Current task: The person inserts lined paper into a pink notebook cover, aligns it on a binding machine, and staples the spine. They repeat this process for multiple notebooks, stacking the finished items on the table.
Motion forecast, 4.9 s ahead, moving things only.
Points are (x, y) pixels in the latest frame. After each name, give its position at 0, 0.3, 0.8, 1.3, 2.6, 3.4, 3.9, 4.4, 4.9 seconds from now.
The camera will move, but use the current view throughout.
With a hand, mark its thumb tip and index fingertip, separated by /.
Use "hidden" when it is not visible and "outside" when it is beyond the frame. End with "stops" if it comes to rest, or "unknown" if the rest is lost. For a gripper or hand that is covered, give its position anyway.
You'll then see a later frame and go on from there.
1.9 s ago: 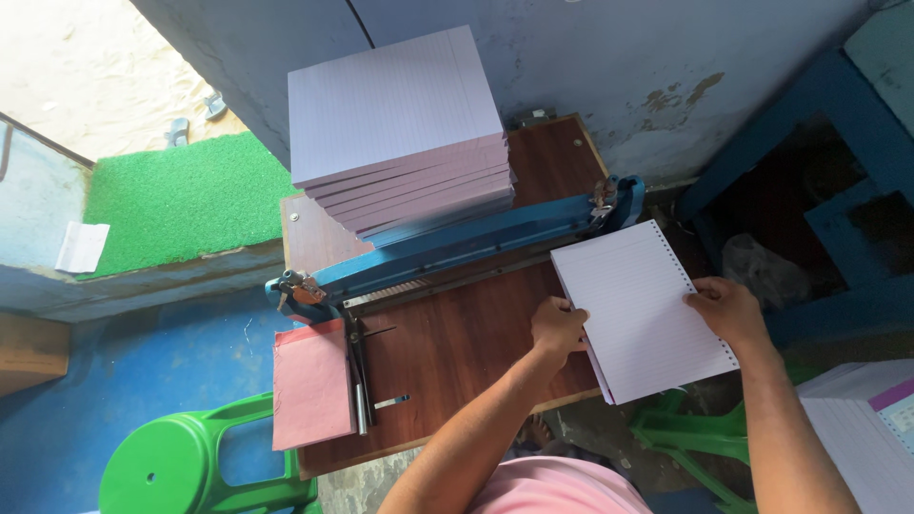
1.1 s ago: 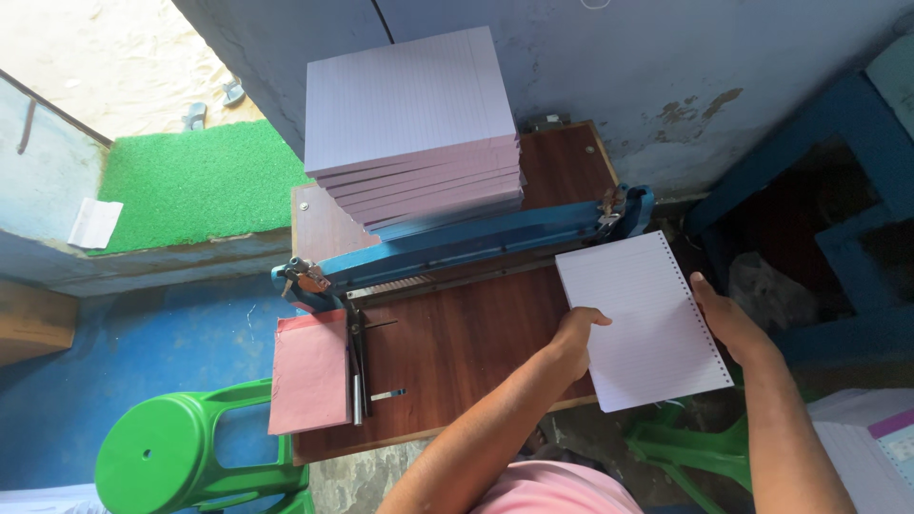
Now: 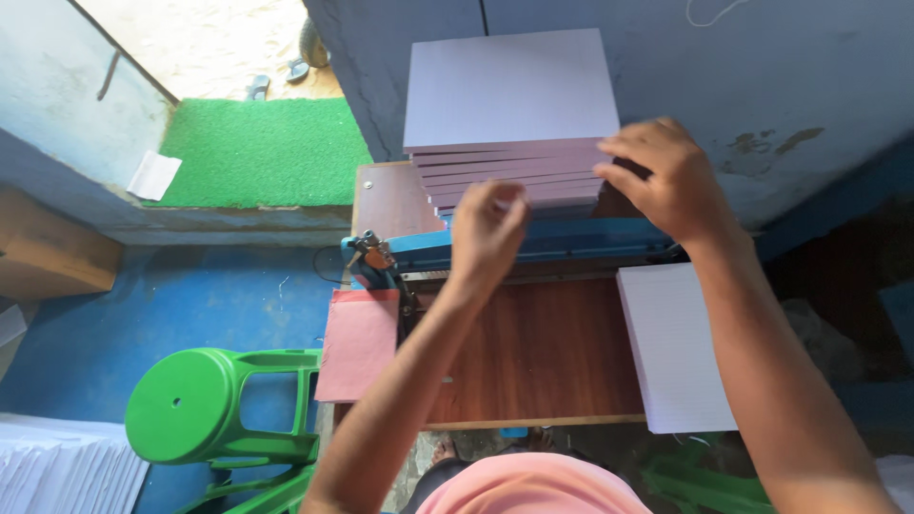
sheaf of lined paper: (510, 89) (510, 89) (519, 86) (518, 85) (520, 95) (505, 154) (525, 280) (527, 312) (527, 316)
left hand: (523, 201)/(521, 193) (480, 150)/(477, 137) (494, 144)/(487, 131) (504, 138)/(499, 125) (508, 143)/(515, 144) (434, 156)/(432, 148) (449, 255)/(445, 246) (457, 309)/(455, 294) (454, 317)/(447, 294)
right hand: (599, 170)/(609, 148) (565, 142)/(565, 125) (576, 135)/(577, 129) (578, 129)/(580, 130) (631, 147)/(622, 129) (660, 158)/(652, 141) (652, 253)/(647, 240) (609, 309)/(602, 289) (607, 311)/(601, 297)

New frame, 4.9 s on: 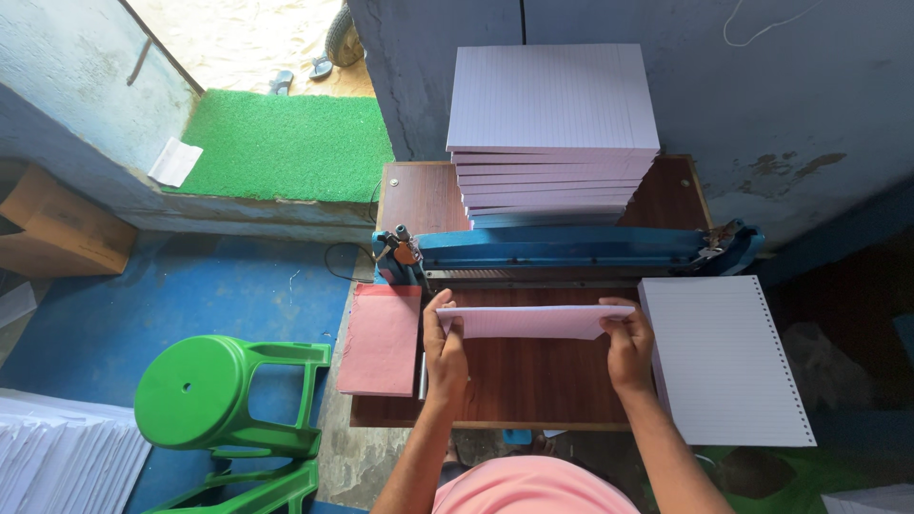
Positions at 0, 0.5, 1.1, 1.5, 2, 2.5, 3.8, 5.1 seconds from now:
sheaf of lined paper: (533, 320) (537, 314) (537, 311) (534, 315) (539, 304) (529, 333) (505, 324) (506, 318)
left hand: (456, 319)/(449, 296) (458, 316)/(459, 303) (456, 310)/(461, 308) (456, 317)/(458, 311) (451, 314)/(458, 302) (455, 369)/(466, 354) (488, 365)/(501, 367) (485, 352)/(485, 354)
right hand: (608, 321)/(603, 307) (619, 315)/(610, 303) (625, 306)/(624, 293) (649, 299)/(622, 305) (631, 306)/(624, 303) (610, 359)/(607, 350) (579, 345)/(575, 339) (567, 355)/(578, 334)

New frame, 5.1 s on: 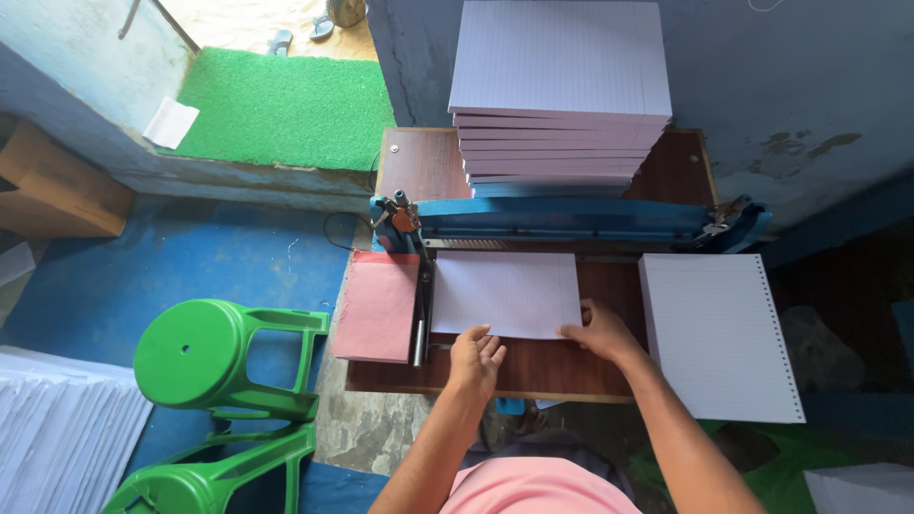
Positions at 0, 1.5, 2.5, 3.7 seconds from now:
left hand: (483, 327)/(484, 329) (504, 320)/(495, 323) (496, 328)/(489, 327) (495, 327)/(512, 307)
right hand: (565, 332)/(577, 312) (579, 334)/(589, 298) (571, 333)/(584, 302) (598, 308)/(581, 310)

